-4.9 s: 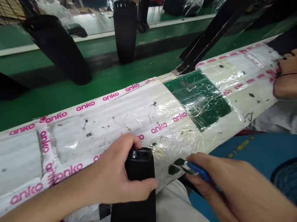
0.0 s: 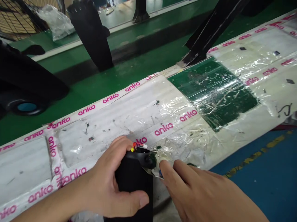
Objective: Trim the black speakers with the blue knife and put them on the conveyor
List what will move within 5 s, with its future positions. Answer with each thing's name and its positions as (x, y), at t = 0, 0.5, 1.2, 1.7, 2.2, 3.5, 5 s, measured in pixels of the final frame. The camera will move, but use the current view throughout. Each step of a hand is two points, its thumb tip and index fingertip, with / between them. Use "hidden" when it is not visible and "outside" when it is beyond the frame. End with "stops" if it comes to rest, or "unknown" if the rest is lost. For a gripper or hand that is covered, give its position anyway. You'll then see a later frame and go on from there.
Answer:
blue utility knife: (159, 173) (160, 168) (198, 165) (201, 193) (173, 209) (163, 202) hidden
black cylindrical speaker: (134, 184) (135, 183) (137, 212) (159, 206) (128, 216) (120, 213) (144, 212)
left hand: (143, 198)/(138, 144) (145, 193)/(139, 143) (148, 188)/(136, 165) (148, 196)/(146, 151) (139, 208)/(140, 175) outside/(135, 174) (142, 213)/(142, 160)
right hand: (184, 186)/(161, 167) (174, 174)/(158, 164) (207, 166)/(195, 160) (167, 204)/(176, 181) (166, 215)/(156, 183) (174, 208)/(160, 191) unknown

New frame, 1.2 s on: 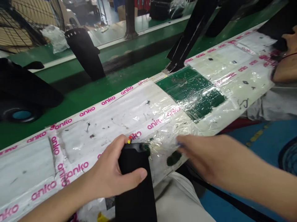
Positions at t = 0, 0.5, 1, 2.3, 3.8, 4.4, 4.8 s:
blue utility knife: (181, 146) (182, 164) (162, 178) (156, 177) hidden (172, 170) (158, 167)
black cylindrical speaker: (135, 185) (152, 178) (128, 186) (121, 185) (140, 181) (140, 173) (122, 183)
left hand: (143, 167)/(133, 151) (143, 172)/(141, 139) (136, 179)/(136, 157) (135, 191)/(132, 158) (139, 181)/(137, 147) (141, 181)/(138, 145) (134, 192)/(128, 153)
right hand: (187, 146)/(179, 143) (158, 175)/(165, 161) (156, 180)/(150, 164) (164, 179)/(153, 171) unknown

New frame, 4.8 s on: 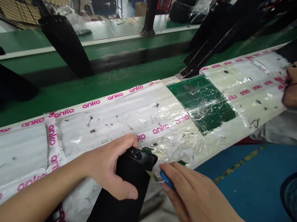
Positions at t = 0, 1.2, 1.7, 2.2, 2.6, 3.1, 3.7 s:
blue utility knife: (165, 178) (156, 174) (160, 172) (162, 172) (165, 172) (185, 178) (177, 181)
black cylindrical speaker: (123, 190) (125, 179) (127, 184) (128, 199) (132, 197) (151, 192) (149, 191)
left hand: (136, 203)/(132, 156) (137, 200)/(133, 156) (142, 190)/(133, 161) (141, 185)/(130, 161) (147, 187)/(136, 163) (144, 200)/(147, 155) (167, 197)/(148, 161)
right hand: (171, 180)/(158, 168) (170, 178)/(156, 164) (181, 190)/(163, 179) unknown

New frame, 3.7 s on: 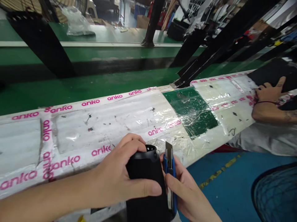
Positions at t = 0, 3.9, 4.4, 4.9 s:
blue utility knife: (170, 178) hidden (145, 166) (158, 168)
black cylindrical speaker: (147, 184) (60, 73) stops
black cylindrical speaker: hidden (118, 164) (123, 166) (124, 163)
left hand: (162, 189)/(146, 158) (121, 158)/(122, 132) (128, 184)/(128, 146) (128, 184)/(131, 146)

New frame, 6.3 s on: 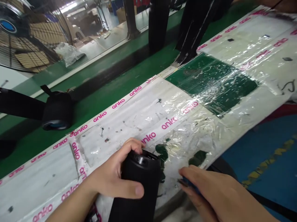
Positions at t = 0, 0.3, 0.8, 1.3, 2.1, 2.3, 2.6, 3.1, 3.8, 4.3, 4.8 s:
blue utility knife: (189, 184) (168, 178) (161, 175) (159, 175) (159, 175) (159, 171) (161, 163) (159, 165) (158, 168) (164, 160) (190, 159)
black cylindrical speaker: (137, 188) (136, 187) (135, 183) (135, 184) (135, 186) (136, 185) (139, 193) (141, 196) (139, 187) (146, 189) (152, 201)
left hand: (144, 201)/(137, 158) (148, 192)/(149, 157) (146, 191)/(147, 156) (146, 189)/(147, 157) (144, 189)/(148, 161) (142, 188)/(147, 164) (148, 180)/(149, 161) (147, 178)/(138, 164) (150, 183)/(144, 166) (154, 176)/(149, 168) (164, 198)/(157, 155)
right hand: (193, 180)/(178, 177) (183, 174)/(166, 166) (185, 173)/(163, 166) (176, 174)/(160, 167) (180, 181)/(161, 167) (180, 185)/(160, 165) (191, 189)/(167, 173) unknown

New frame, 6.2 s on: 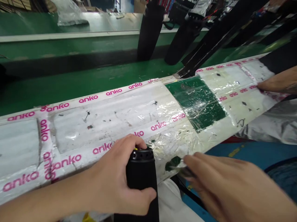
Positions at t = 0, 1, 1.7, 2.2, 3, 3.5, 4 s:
blue utility knife: (185, 171) (158, 164) (156, 159) (169, 171) (160, 163) (162, 161) (207, 179)
black cylindrical speaker: (138, 186) (142, 180) (144, 199) (144, 192) (146, 182) (148, 193) (150, 192)
left hand: (149, 188)/(144, 154) (146, 184)/(148, 163) (157, 182)/(151, 158) (164, 196)/(144, 147) (163, 187)/(149, 166) (164, 181)/(151, 168) (151, 184)/(143, 148)
right hand: (194, 169)/(181, 170) (182, 175)/(165, 169) (171, 162)/(165, 162) (177, 165)/(170, 165) (185, 174)/(170, 168) (178, 167)/(169, 168) (189, 188)/(185, 162)

